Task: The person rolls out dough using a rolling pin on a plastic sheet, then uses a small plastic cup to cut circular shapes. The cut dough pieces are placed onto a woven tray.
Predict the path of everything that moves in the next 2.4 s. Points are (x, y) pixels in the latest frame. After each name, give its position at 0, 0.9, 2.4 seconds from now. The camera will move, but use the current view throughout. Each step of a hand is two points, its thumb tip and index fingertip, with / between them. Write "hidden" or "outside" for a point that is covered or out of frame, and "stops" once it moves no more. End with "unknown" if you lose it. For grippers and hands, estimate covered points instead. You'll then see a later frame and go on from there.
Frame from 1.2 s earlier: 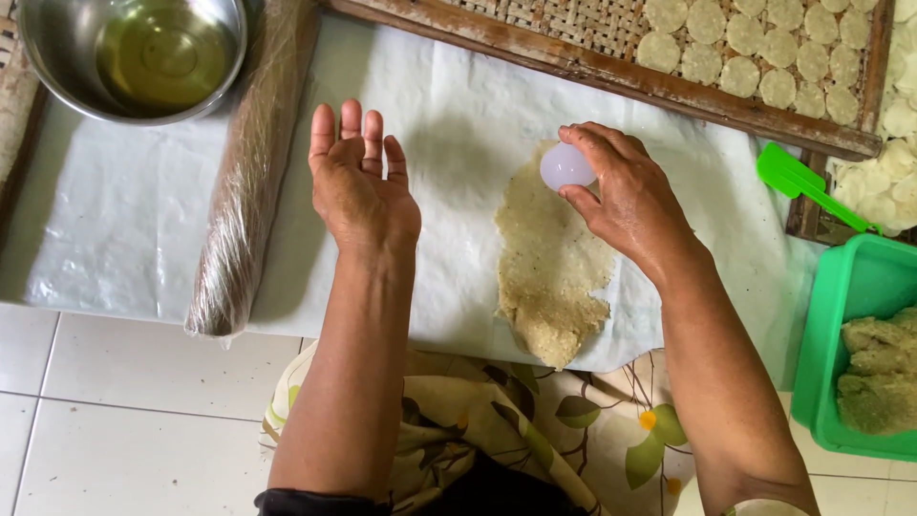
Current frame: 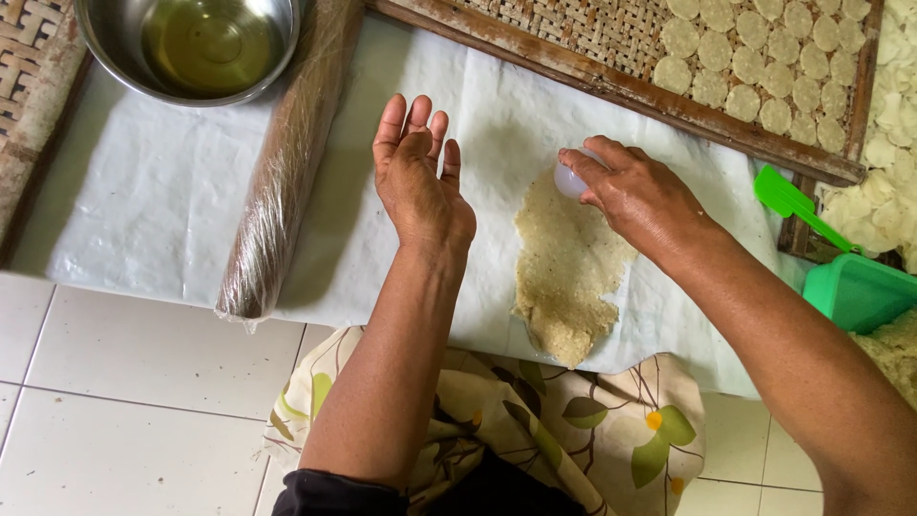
small translucent plastic cup: (576, 173) (573, 178) (635, 196)
right hand: (590, 198)/(567, 159) (592, 204)/(563, 166) (637, 222)/(637, 165)

